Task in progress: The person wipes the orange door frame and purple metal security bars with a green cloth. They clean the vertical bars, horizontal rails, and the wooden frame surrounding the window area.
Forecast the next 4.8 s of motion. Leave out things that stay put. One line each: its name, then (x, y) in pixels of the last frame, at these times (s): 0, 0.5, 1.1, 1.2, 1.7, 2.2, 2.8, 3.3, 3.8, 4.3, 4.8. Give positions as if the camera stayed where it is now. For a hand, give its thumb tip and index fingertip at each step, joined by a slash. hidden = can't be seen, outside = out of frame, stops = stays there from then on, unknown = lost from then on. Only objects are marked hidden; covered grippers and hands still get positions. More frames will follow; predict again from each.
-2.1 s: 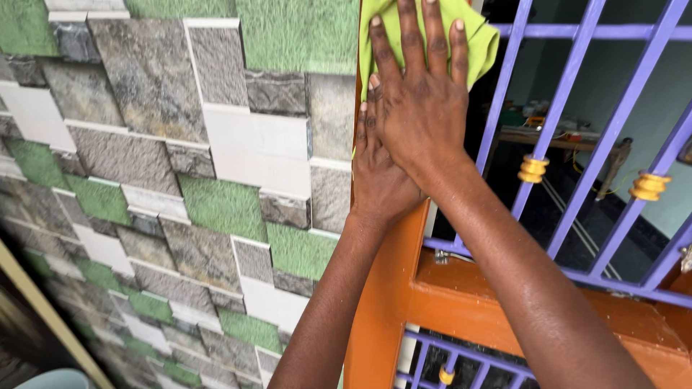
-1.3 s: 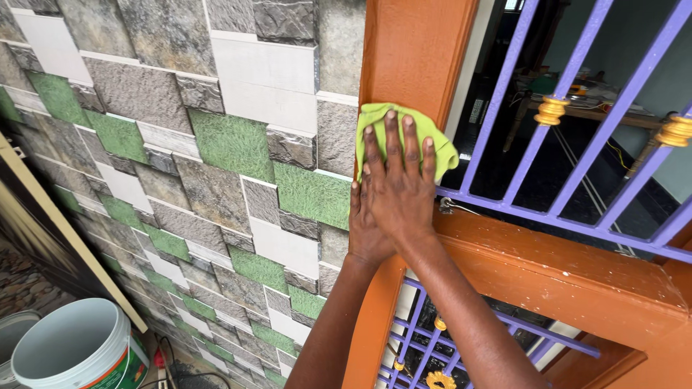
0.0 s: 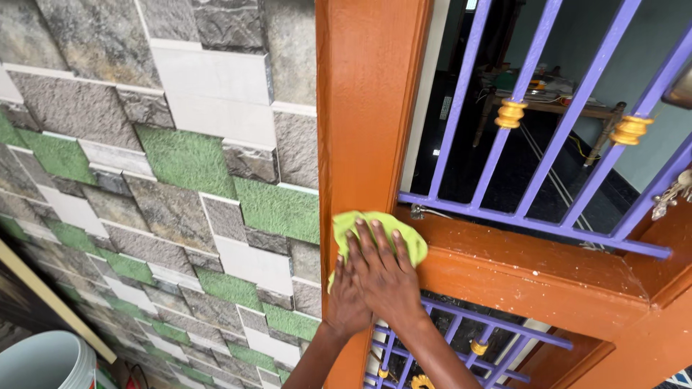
green cleaning cloth: (376, 240) (406, 248) (397, 248) (403, 254) (436, 236) (436, 249) (430, 229) (444, 228) (432, 216) (520, 240) (585, 238)
left hand: (389, 297)/(381, 257) (426, 300)/(422, 271) (433, 284)/(426, 262) (437, 291)/(431, 267) (448, 281)/(434, 251) (456, 282)/(437, 247) (457, 269)/(436, 241) (454, 266)/(442, 227) (463, 262)/(445, 226) (583, 296)/(551, 243) (630, 316)/(627, 255)
right hand: (353, 268)/(353, 233) (393, 228)/(399, 221) (405, 235)/(406, 237) (410, 247)/(413, 240) (419, 243)/(420, 231) (415, 230)/(409, 234) (412, 226)/(404, 227) (417, 216)/(416, 202) (417, 214)/(415, 202) (530, 217)/(517, 227) (614, 225)/(616, 232)

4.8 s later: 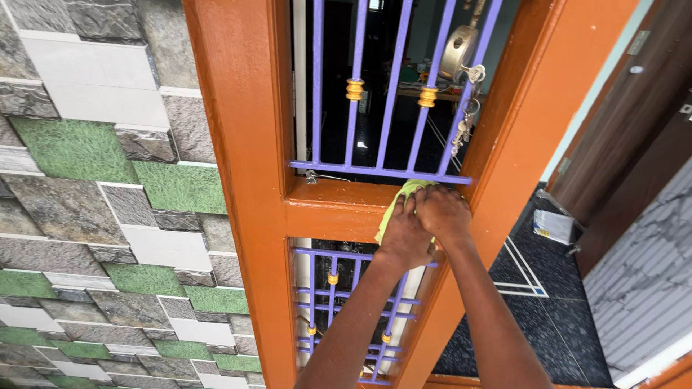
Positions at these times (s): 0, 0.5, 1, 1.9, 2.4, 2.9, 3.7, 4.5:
green cleaning cloth: (407, 201) (414, 201) (399, 203) (290, 243) (288, 262) (291, 305) (283, 261) (452, 245)
left hand: (430, 247)/(427, 208) (423, 244)/(426, 209) (393, 244)/(404, 221) (266, 285)/(273, 271) (271, 304)/(275, 286) (275, 348)/(277, 333) (297, 309)/(292, 284) (438, 289)/(457, 266)
right hand: (422, 190)/(430, 195) (416, 200)/(439, 207) (391, 220)/(414, 194) (258, 270)/(262, 238) (259, 290)/(258, 262) (267, 340)/(267, 314) (300, 284)/(266, 264) (462, 269)/(466, 242)

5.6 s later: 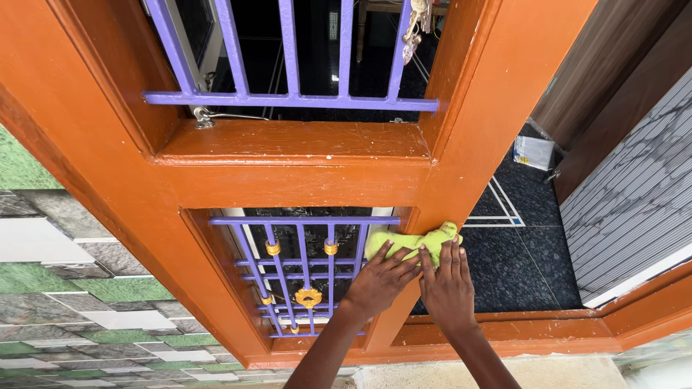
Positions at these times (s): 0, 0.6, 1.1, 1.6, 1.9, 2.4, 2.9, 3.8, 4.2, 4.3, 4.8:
green cleaning cloth: (413, 242) (379, 226) (312, 228) (246, 219) (247, 217) (246, 219) (251, 228) (213, 178) (220, 141) (217, 130) (207, 59)
left hand: (401, 283)/(421, 263) (361, 261)/(365, 242) (295, 263)/(302, 245) (229, 273)/(233, 239) (229, 267)/(230, 242) (231, 260)/(234, 236) (244, 270)/(245, 243) (251, 221)/(210, 198) (256, 176)/(221, 163) (252, 164)/(220, 151) (240, 112)/(213, 94)
right hand: (423, 273)/(424, 245) (379, 250)/(378, 218) (318, 249)/(320, 217) (233, 245)/(228, 208) (230, 236)/(227, 209) (240, 240)/(233, 227) (257, 254)/(248, 232) (205, 175)/(218, 164) (218, 141)/(224, 130) (219, 129)/(226, 118) (220, 51)/(233, 38)

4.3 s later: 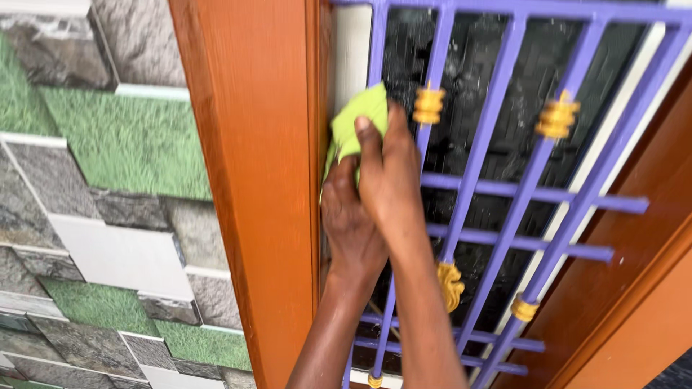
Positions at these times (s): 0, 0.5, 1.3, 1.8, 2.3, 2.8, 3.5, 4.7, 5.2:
green cleaning cloth: (357, 124) (360, 27) (355, 50) outside outside outside (518, 27) (489, 24) (519, 20)
left hand: (389, 183)/(357, 154) (386, 106)/(364, 69) (403, 122)/(370, 75) (396, 118)/(395, 90) (372, 109)/(388, 81) (381, 117)/(386, 79) (391, 122)/(413, 90) (514, 85)/(471, 23) (532, 37)/(496, 34)
right hand: (365, 118)/(371, 109) (375, 22)/(387, 17) (387, 52)/(394, 16) outside outside outside outside (473, 46)/(454, 61) (482, 57)/(477, 40)

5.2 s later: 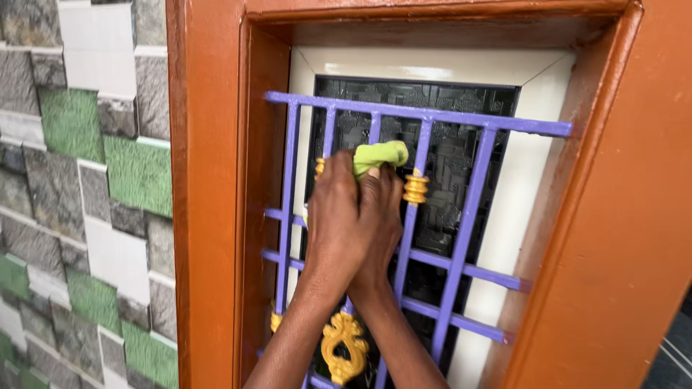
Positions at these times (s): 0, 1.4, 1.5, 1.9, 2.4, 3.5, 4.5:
green cleaning cloth: (375, 160) (435, 107) (428, 112) (417, 133) (410, 122) (422, 123) (420, 220)
left hand: (371, 172)/(358, 168) (439, 125)/(413, 114) (435, 127)/(410, 118) (428, 145)/(405, 138) (416, 118)/(412, 137) (423, 144)/(408, 146) (400, 225)/(387, 167)
right hand: (345, 183)/(355, 172) (375, 192)/(398, 172) (375, 190)/(397, 170) (380, 193)/(422, 154) (377, 165)/(413, 138) (382, 210)/(414, 184) (398, 275)/(413, 239)

